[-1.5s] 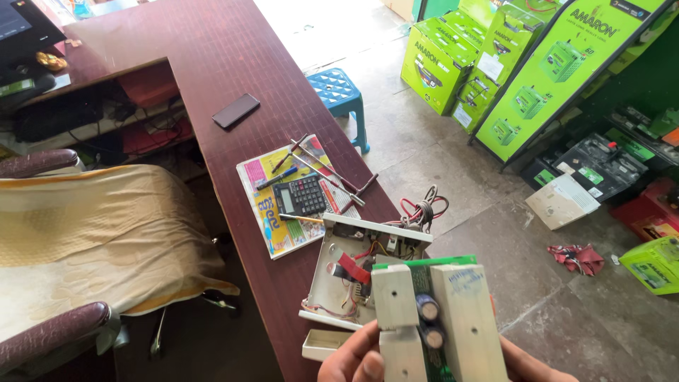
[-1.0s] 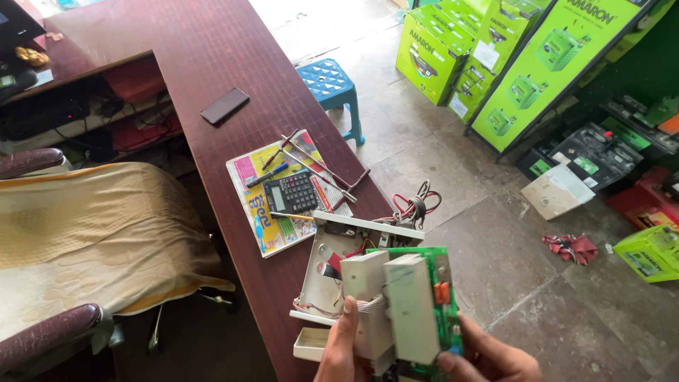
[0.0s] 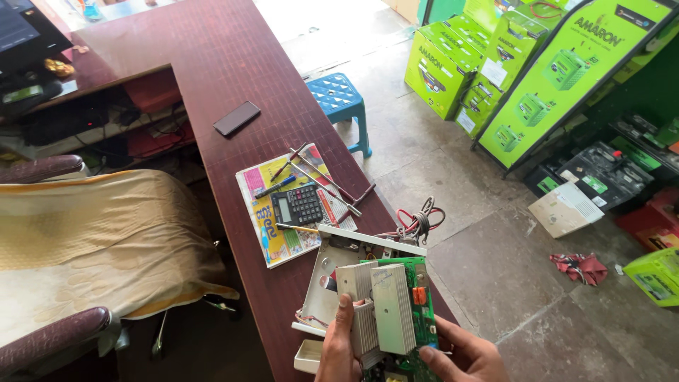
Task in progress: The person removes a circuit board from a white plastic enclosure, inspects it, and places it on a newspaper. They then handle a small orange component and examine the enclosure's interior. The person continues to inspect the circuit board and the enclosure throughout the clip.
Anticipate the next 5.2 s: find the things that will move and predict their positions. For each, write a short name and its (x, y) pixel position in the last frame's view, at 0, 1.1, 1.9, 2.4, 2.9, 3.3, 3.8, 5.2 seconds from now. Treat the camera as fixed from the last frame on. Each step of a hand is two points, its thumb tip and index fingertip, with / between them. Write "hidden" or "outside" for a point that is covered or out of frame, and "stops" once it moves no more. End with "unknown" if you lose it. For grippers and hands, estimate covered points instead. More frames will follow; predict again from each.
green circuit board with heatsinks: (390, 316) (381, 292) (383, 303) (395, 302) (389, 311) (389, 317) (387, 313) (361, 310)
left hand: (341, 298)/(374, 299) (407, 322)/(334, 276) (394, 339)/(356, 276) (405, 346)/(403, 262) outside/(308, 287) (394, 377)/(333, 282) (403, 346)/(344, 274) (358, 340)/(322, 308)
right hand: (427, 350)/(426, 313) (414, 327)/(417, 299) (441, 301)/(419, 289) (436, 298)/(410, 292) (444, 293)/(425, 295) (438, 289)/(422, 296) (436, 293)/(417, 294) (410, 307)/(389, 309)

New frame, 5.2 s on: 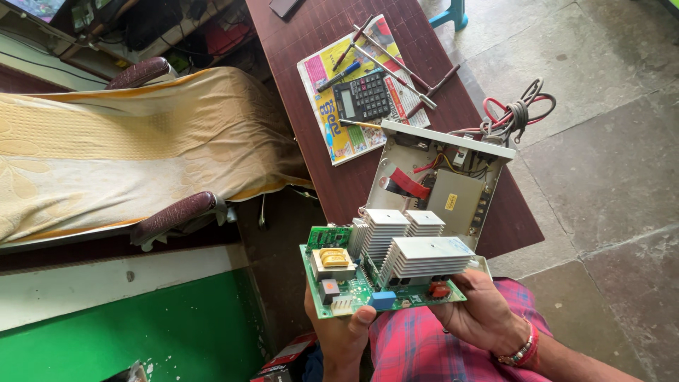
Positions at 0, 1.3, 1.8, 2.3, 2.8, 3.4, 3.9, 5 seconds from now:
green circuit board with heatsinks: (384, 267) (368, 325) (376, 302) (396, 270) (399, 271) (388, 274) (366, 278) (389, 293)
left hand: (364, 312)/(340, 263) (321, 374)/(308, 261) (312, 317)/(324, 248) (383, 302)/(381, 253) (400, 304)/(375, 249) (384, 306)/(366, 246) (367, 314)/(352, 259) (386, 321)/(369, 256)
right hand: (447, 266)/(422, 265) (446, 315)/(425, 300) (459, 306)/(441, 291) (451, 302)/(435, 280) (446, 303)/(428, 280) (427, 311)/(411, 290) (413, 315)/(397, 297) (424, 315)/(399, 269)

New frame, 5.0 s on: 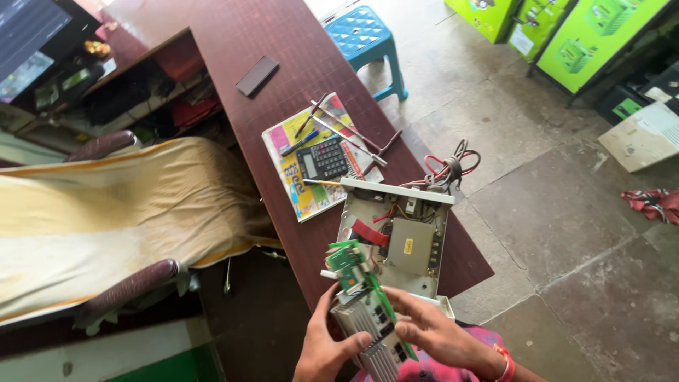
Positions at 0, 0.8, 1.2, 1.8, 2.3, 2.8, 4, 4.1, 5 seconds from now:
green circuit board with heatsinks: (366, 313) (399, 289) (400, 287) (396, 294) (376, 286) (371, 283) (381, 309) (381, 316) (339, 356)
left hand: (365, 337)/(346, 282) (391, 321)/(357, 279) (397, 317)/(370, 281) (399, 321)/(362, 281) (388, 329)/(343, 274) (379, 321)/(333, 273) (375, 344)/(343, 290) (373, 353)/(342, 295) outside/(306, 330)
right hand: (398, 326)/(374, 291) (409, 308)/(397, 273) (408, 305)/(398, 266) (416, 307)/(401, 266) (401, 291)/(394, 275) (421, 314)/(407, 301) (433, 289)/(441, 283) (436, 286)/(442, 280) (425, 267)/(422, 259)

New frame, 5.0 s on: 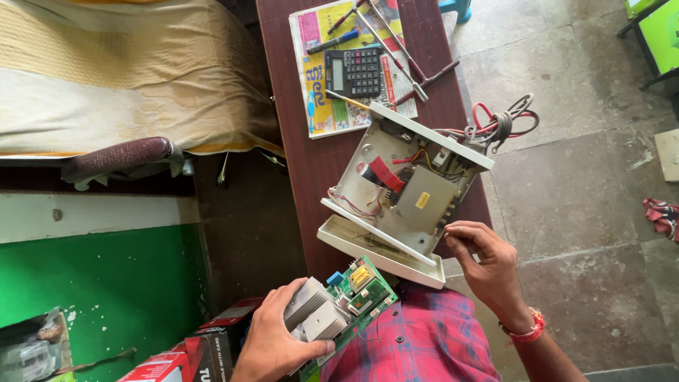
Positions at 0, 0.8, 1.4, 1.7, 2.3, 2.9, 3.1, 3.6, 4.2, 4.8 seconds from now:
green circuit board with heatsinks: (339, 310) (263, 231) (280, 97) (267, 62) (238, 40) outside outside outside outside outside
green and yellow screwdriver: (363, 106) (363, 106) (363, 106) (363, 106) (382, 78) (371, 68) (365, 76) (353, 69) (386, 33) outside
left hand: (329, 348)/(307, 276) (254, 261)/(244, 206) (284, 127)/(258, 85) (265, 101)/(246, 53) (232, 75)/(224, 32) (267, 26)/outside (297, 8)/outside (317, 6)/outside outside outside
right hand: (451, 239)/(450, 230) (461, 248)/(466, 241) (391, 231)/(394, 222) (325, 152)/(329, 144) (359, 72)/(357, 69) (366, 57)/(369, 63) (372, 66)/(375, 71) (367, 72)/(368, 77) (400, 45)/(403, 55) outside

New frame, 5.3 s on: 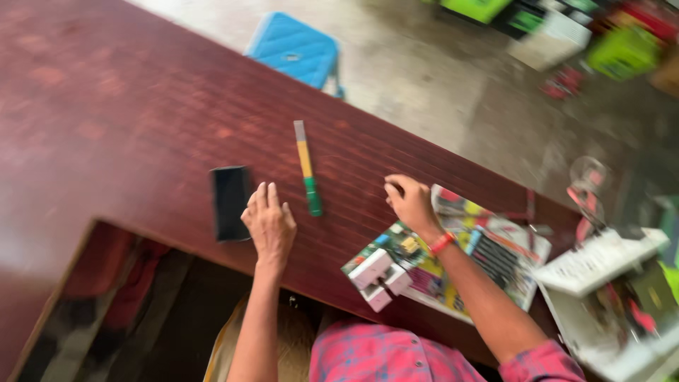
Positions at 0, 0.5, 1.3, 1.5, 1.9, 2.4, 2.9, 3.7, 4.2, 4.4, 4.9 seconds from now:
green and yellow screwdriver: (307, 169) (287, 166) stops
pair of T-handle socket wrenches: (499, 221) (471, 210) (449, 199) (380, 183) (300, 183) (295, 187) (296, 179) (314, 200) stops
black calculator: (491, 260) (491, 260) (491, 260) (491, 260) (491, 260) (475, 257) (476, 243) (374, 194) stops
grey marker with dark blue cap: (434, 265) (434, 265) (434, 265) (434, 265) (434, 265) (434, 265) (434, 265) (434, 265) (431, 250) (433, 246) (412, 231)
short thick light blue pen: (481, 323) (481, 323) (481, 323) (481, 323) (481, 323) (481, 323) (481, 323) (481, 323) (490, 309) (485, 258) (442, 233)
thin pale blue pen: (473, 241) (473, 241) (473, 241) (473, 241) (473, 241) (473, 241) (473, 241) (473, 241) (473, 241) (473, 241) (422, 251)
left hand: (287, 204)/(269, 183) (307, 193)/(298, 173) (408, 222)/(412, 190) (338, 218)/(339, 200) (279, 231)/(279, 233) (276, 230)/(271, 235) (276, 224)/(269, 217) (395, 278)/(394, 264) (430, 265)/(421, 252) (434, 260)/(426, 249) (419, 226)/(416, 234)
right hand: (392, 186)/(391, 180) (465, 220)/(453, 206) (411, 209)/(412, 196) (353, 210)/(348, 203) (338, 238)/(329, 223) (465, 297)/(487, 243) (461, 279)/(483, 214) (475, 252)/(475, 249) (478, 313)/(482, 303) (463, 261)/(473, 257) (429, 244)/(429, 238)

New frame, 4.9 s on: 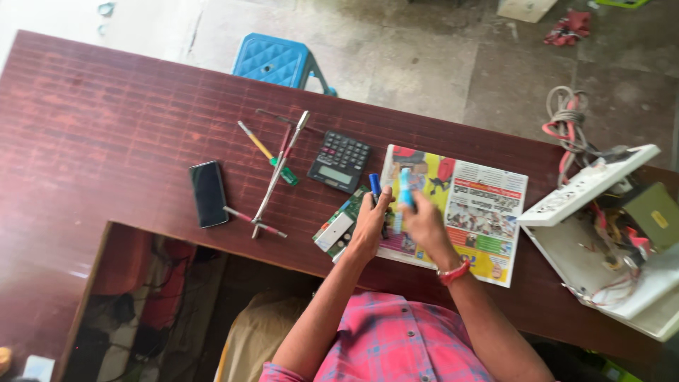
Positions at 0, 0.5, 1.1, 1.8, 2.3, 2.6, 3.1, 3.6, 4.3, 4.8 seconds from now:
grey marker with dark blue cap: (377, 195) (249, 169) (241, 189) stops
short thick light blue pen: (405, 191) (245, 171) (261, 194) stops
thin pale blue pen: (399, 215) (333, 206) (251, 194) stops
left hand: (385, 190)/(389, 200) (255, 176)/(249, 180) (338, 213)/(338, 207) (439, 244)/(441, 228) (460, 197)/(474, 180) (464, 196)/(470, 191) (450, 207)/(452, 205) (432, 219)/(445, 228) (432, 217)/(441, 228) (434, 225)/(439, 238)
right hand: (405, 207)/(408, 203) (407, 235)/(408, 223) (522, 275)/(524, 268) (469, 245)/(466, 235) (493, 202)/(491, 199) (490, 206)/(491, 202) (485, 207)/(484, 211) (445, 238)/(444, 234) (477, 208)/(479, 197) (530, 243)/(527, 233)

